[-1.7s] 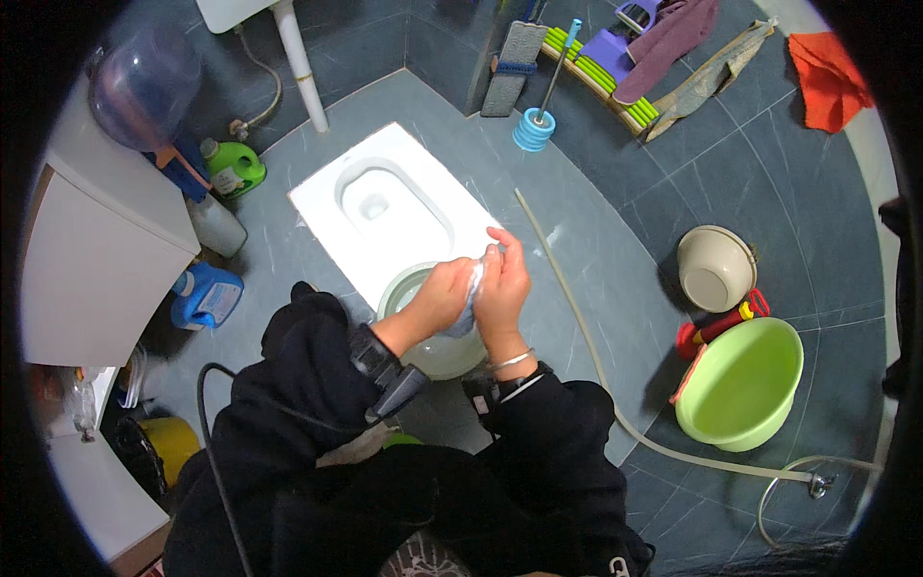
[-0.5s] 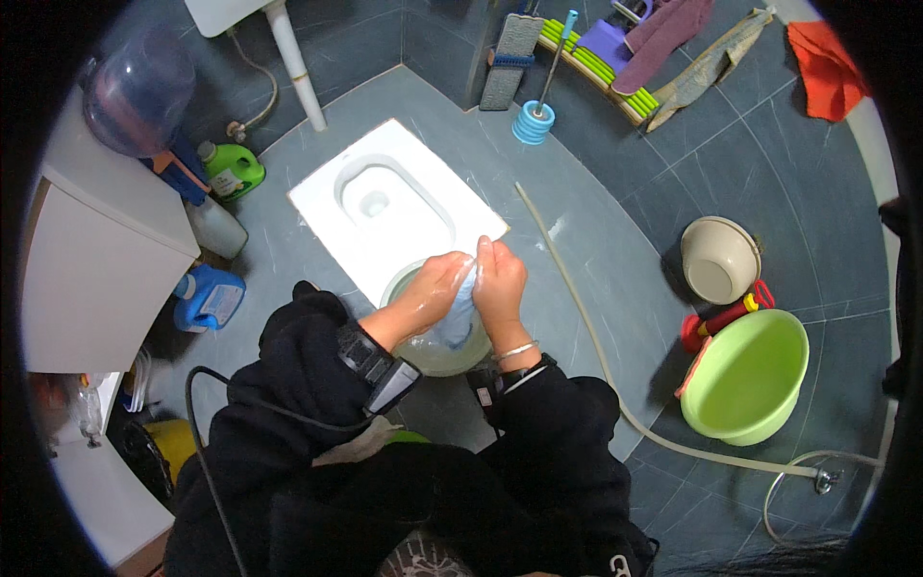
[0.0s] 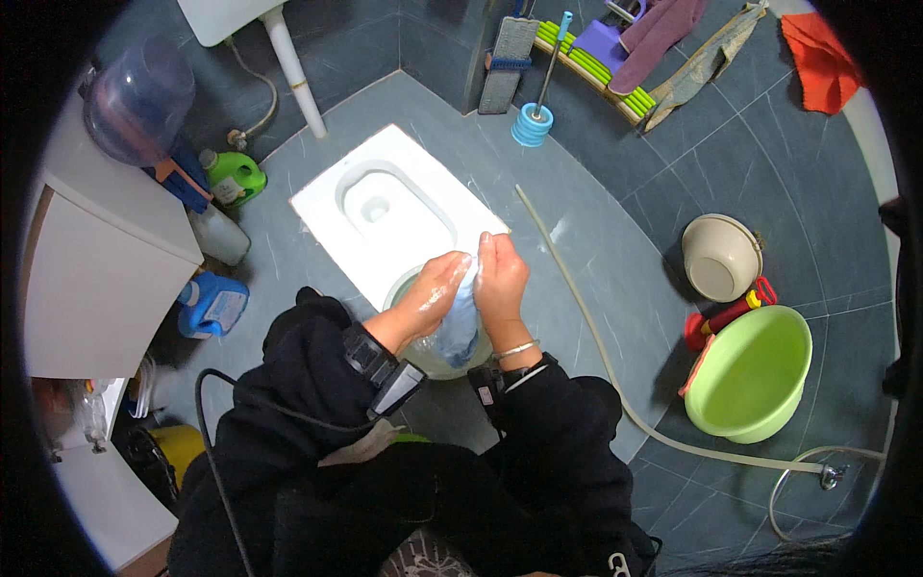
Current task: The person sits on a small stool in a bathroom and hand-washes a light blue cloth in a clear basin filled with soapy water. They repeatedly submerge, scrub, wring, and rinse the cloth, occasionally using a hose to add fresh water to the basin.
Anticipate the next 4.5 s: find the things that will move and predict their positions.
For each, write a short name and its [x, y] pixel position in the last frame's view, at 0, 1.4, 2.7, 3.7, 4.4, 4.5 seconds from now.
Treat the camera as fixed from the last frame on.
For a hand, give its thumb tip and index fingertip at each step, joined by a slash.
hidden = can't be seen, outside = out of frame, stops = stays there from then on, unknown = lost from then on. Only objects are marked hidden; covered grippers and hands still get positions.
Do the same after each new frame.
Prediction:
light blue cloth: [463, 306] [431, 239] [440, 320] [416, 331] [431, 323] [427, 323]
light blue cloth: [457, 332] [431, 239] [445, 325] [416, 331] [431, 323] [431, 320]
left hand: [465, 263]/[476, 274] [435, 227]/[444, 231] [423, 314]/[416, 304] [423, 302]/[434, 309] [425, 317]/[427, 333] [424, 306]/[437, 318]
right hand: [487, 238]/[487, 250] [445, 263]/[453, 257] [470, 314]/[465, 319] [419, 322]/[420, 317] [436, 329]/[439, 321] [424, 325]/[426, 320]

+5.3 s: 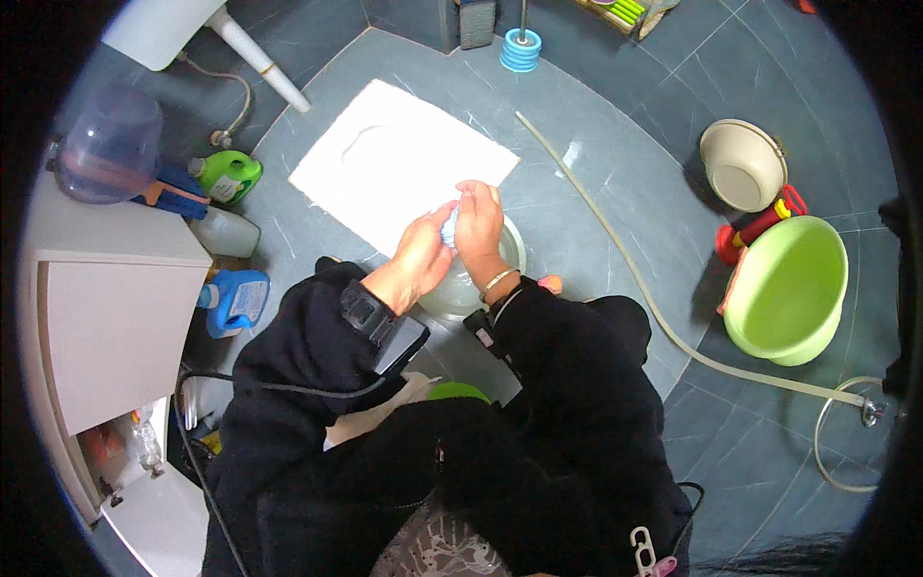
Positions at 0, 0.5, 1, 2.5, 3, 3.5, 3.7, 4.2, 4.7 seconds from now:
light blue cloth: [450, 228] [451, 198] [461, 211] [454, 183] [467, 183] [458, 169] [459, 177] [449, 182] [461, 186]
light blue cloth: [450, 228] hidden hidden [451, 197] [458, 204] [449, 206] [449, 220] stops
left hand: [444, 205]/[464, 206] [456, 190]/[474, 188] [459, 170]/[471, 189] [417, 187]/[422, 171] [443, 176]/[454, 173] [440, 172]/[444, 156] [449, 181]/[455, 165] [458, 190]/[455, 177] [449, 186]/[444, 186]
right hand: [467, 191]/[465, 182] [467, 182]/[465, 165] [473, 180]/[460, 183] [490, 176]/[483, 162] [494, 174]/[486, 162] [488, 172]/[477, 162] [489, 172]/[477, 163] [475, 177]/[477, 168] [480, 175]/[475, 174]

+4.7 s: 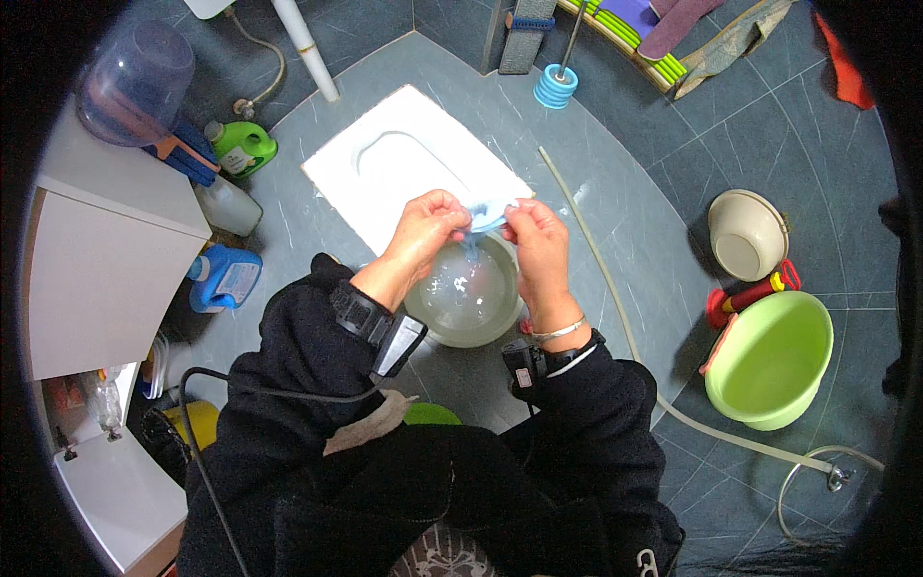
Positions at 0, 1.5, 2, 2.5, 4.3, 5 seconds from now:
light blue cloth: [487, 215] [469, 225] [469, 223] [480, 227] [478, 199] [469, 240]
left hand: [475, 212]/[469, 211] [461, 223]/[456, 183] [457, 225]/[451, 203] [474, 228]/[469, 192] [449, 187]/[461, 185] [428, 214]/[426, 227]
right hand: [509, 208]/[503, 205] [479, 242]/[491, 223] [480, 237]/[492, 217] [498, 236]/[502, 223] [540, 199]/[532, 192] [523, 245]/[516, 248]

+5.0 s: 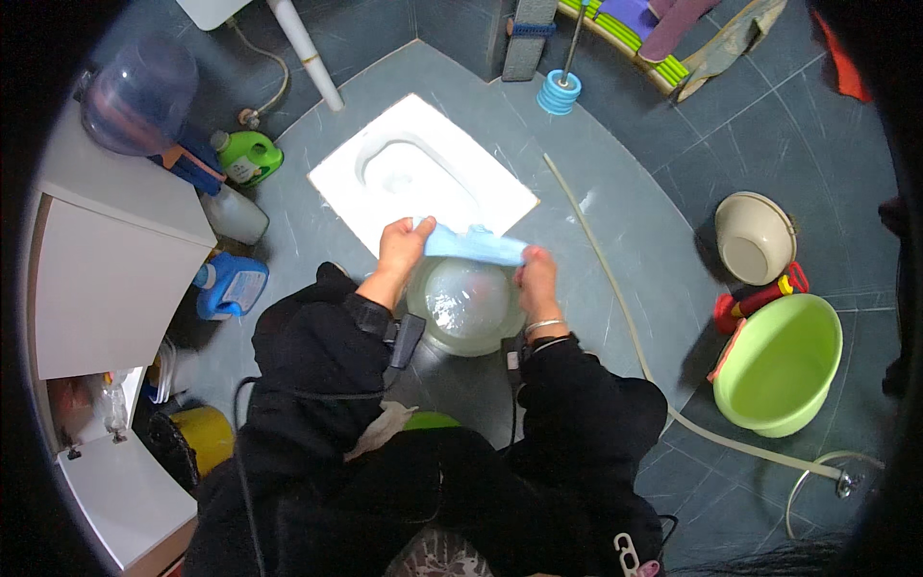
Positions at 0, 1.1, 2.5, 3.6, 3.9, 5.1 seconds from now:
light blue cloth: [473, 248] [416, 289] stops
light blue cloth: [479, 231] [472, 218] [468, 213] [490, 247] [477, 190] [441, 234]
left hand: [431, 223]/[429, 236] [452, 270]/[457, 271] [441, 284]/[441, 279] [473, 206]/[492, 213] [474, 195]/[479, 206] [483, 213]/[488, 212]
right hand: [528, 253]/[521, 255] [496, 248]/[491, 234] [466, 257]/[461, 246] [515, 251]/[505, 220] [509, 231]/[501, 232] [521, 220]/[526, 208]

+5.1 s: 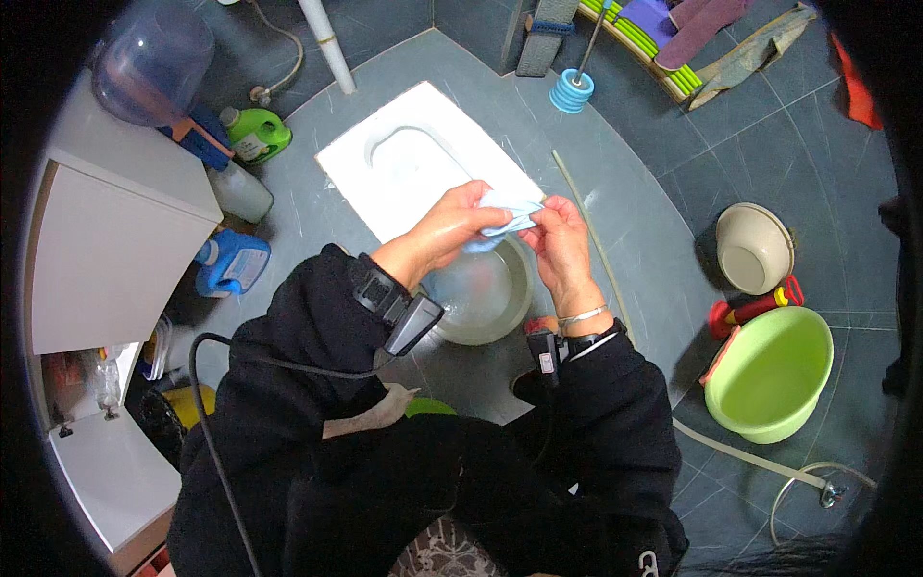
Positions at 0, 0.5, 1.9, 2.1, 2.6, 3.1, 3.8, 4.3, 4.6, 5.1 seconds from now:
left hand: [497, 204]/[502, 203] [489, 217]/[493, 190] [493, 219]/[480, 202] [486, 217]/[478, 201] [470, 210]/[475, 188] [499, 217]/[505, 202] [497, 220]/[511, 215] [499, 210]/[515, 201] [497, 204]/[507, 198] [459, 180]/[460, 178]
right hand: [532, 214]/[538, 202] [514, 231]/[520, 213] [512, 217]/[523, 197] [510, 217]/[523, 197] [497, 222]/[498, 205] [520, 214]/[521, 195] [533, 212]/[523, 193] [540, 196]/[531, 187] [531, 202]/[525, 196] [571, 205]/[564, 201]

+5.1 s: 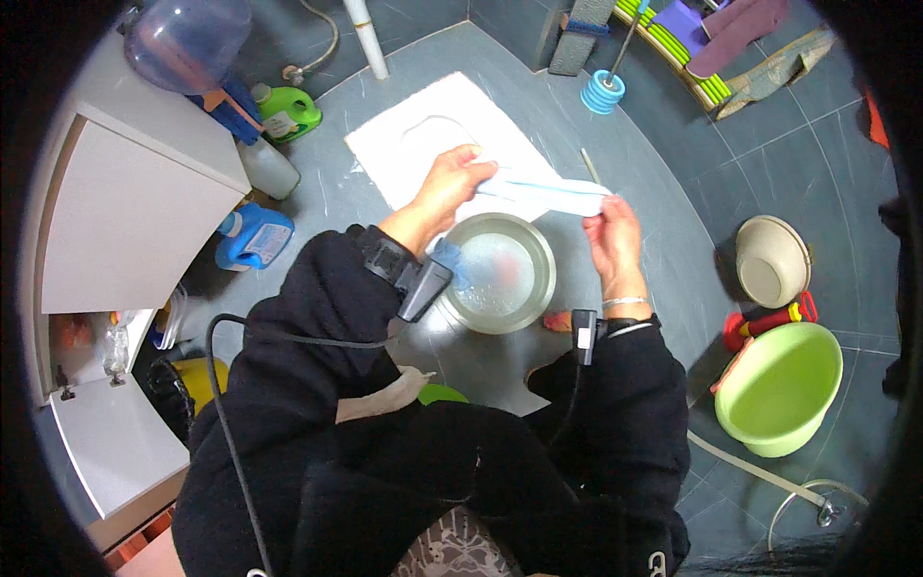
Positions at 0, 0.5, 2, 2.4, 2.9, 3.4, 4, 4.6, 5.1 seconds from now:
light blue cloth: [447, 260] hidden [477, 252] [485, 273] [498, 241] [517, 229] [531, 242] [526, 234] [534, 231]
light blue cloth: [542, 192] [458, 267] [473, 259] [482, 279] [493, 248] [505, 231] [519, 248] [520, 242] [523, 237]
left hand: [495, 166]/[496, 165] [447, 245]/[446, 244] [483, 260]/[488, 263] [475, 267]/[473, 282] [498, 219]/[512, 226] [510, 210]/[520, 209] [524, 216]/[537, 217] [526, 209]/[541, 203] [525, 195]/[542, 206]
right hand: [600, 201]/[594, 196] [479, 288]/[481, 274] [482, 269]/[484, 266] [489, 291]/[494, 289] [495, 237]/[489, 243] [528, 206]/[530, 206] [542, 206]/[543, 193] [544, 192]/[532, 180] [537, 196]/[540, 175]

